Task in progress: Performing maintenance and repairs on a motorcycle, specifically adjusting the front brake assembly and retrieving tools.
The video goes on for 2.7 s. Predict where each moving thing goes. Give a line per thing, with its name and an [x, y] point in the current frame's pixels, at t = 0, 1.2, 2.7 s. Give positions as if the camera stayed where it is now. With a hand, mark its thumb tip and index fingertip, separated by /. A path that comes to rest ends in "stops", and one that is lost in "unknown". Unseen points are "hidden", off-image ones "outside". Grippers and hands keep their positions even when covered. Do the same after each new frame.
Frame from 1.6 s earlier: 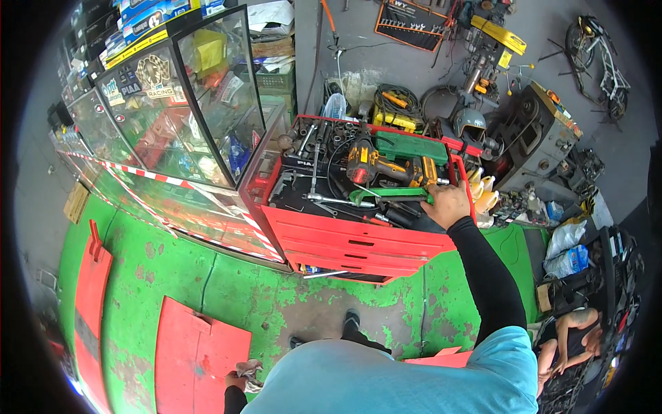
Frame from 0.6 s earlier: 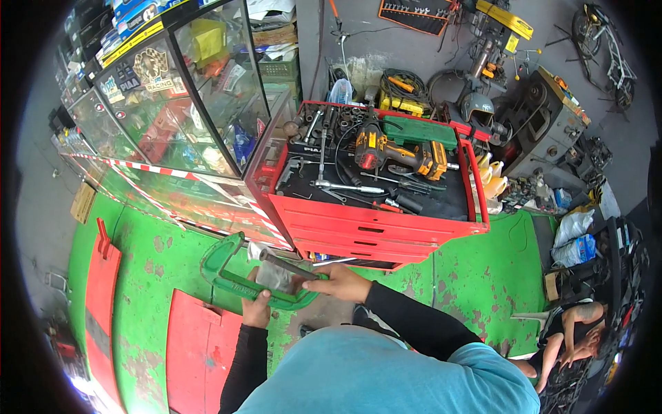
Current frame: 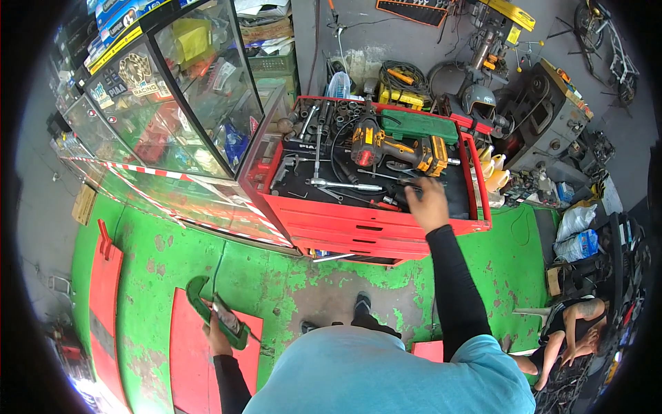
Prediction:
green C-clamp: [212, 316] [243, 308] [232, 400]
small plastic packet of parts: [227, 316] [261, 305] hidden
slim dark hand tool: [414, 182] [264, 296] hidden
left hand: [212, 313]/[217, 313] [234, 308]/[248, 301] [247, 399]/[246, 402]
right hand: [407, 192]/[413, 184] [277, 310]/[277, 301] [382, 251]/[363, 249]

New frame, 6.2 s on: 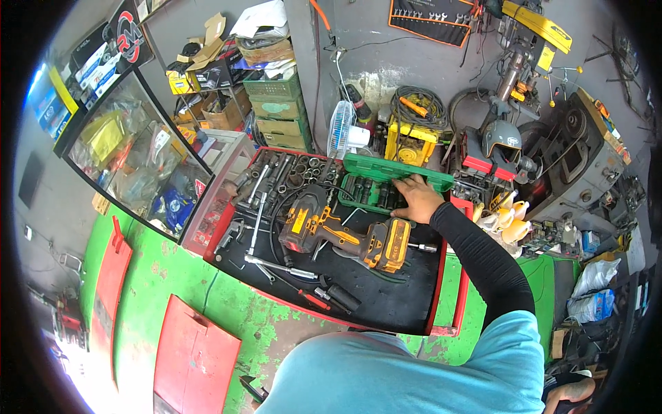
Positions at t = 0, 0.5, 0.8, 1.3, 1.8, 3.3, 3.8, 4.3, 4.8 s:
green C-clamp: hidden hidden hidden [281, 413] outside outside outside outside hidden
green socket case: [391, 184] [393, 184] [390, 187] [389, 188] [380, 168] hidden hidden hidden hidden
right hand: [395, 214]/[397, 180] [396, 214]/[394, 183] [408, 206]/[396, 192] [391, 198]/[379, 193] [401, 189]/[394, 189] [233, 408]/[234, 404] outside unknown

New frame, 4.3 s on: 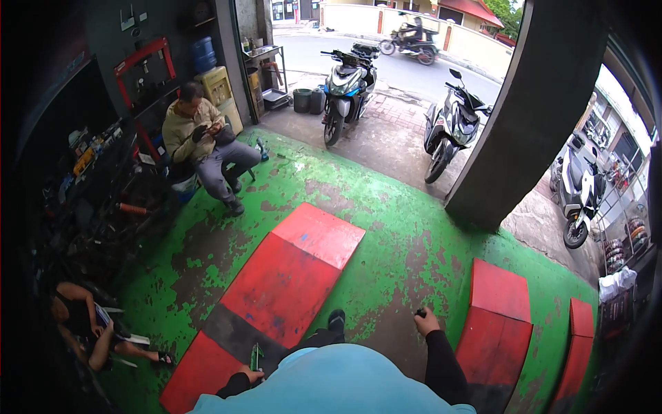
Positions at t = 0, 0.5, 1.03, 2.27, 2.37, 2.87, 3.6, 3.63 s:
green C-clamp: [254, 359] [278, 250] [308, 202] [258, 95] [254, 91] [274, 68] [304, 83] [303, 84]
small plastic packet of parts: hidden hidden [316, 207] [264, 97] [260, 94] [272, 70] hidden hidden
dark metal sockets: [421, 313] [427, 218] [425, 152] [341, 99] [337, 101] [305, 114] [293, 82] [293, 82]
left hand: [263, 373]/[252, 371] [287, 259]/[281, 260] [318, 206]/[314, 210] [264, 96]/[262, 98] [259, 93]/[258, 94] [271, 70]/[271, 71] [298, 81]/[301, 82] [297, 82]/[300, 83]
right hand: [418, 318]/[421, 315] [423, 300]/[425, 301] [423, 158]/[423, 156] [338, 100]/[340, 101] [334, 101]/[337, 102] [301, 113]/[305, 116] [294, 79]/[295, 83] [294, 79]/[295, 83]

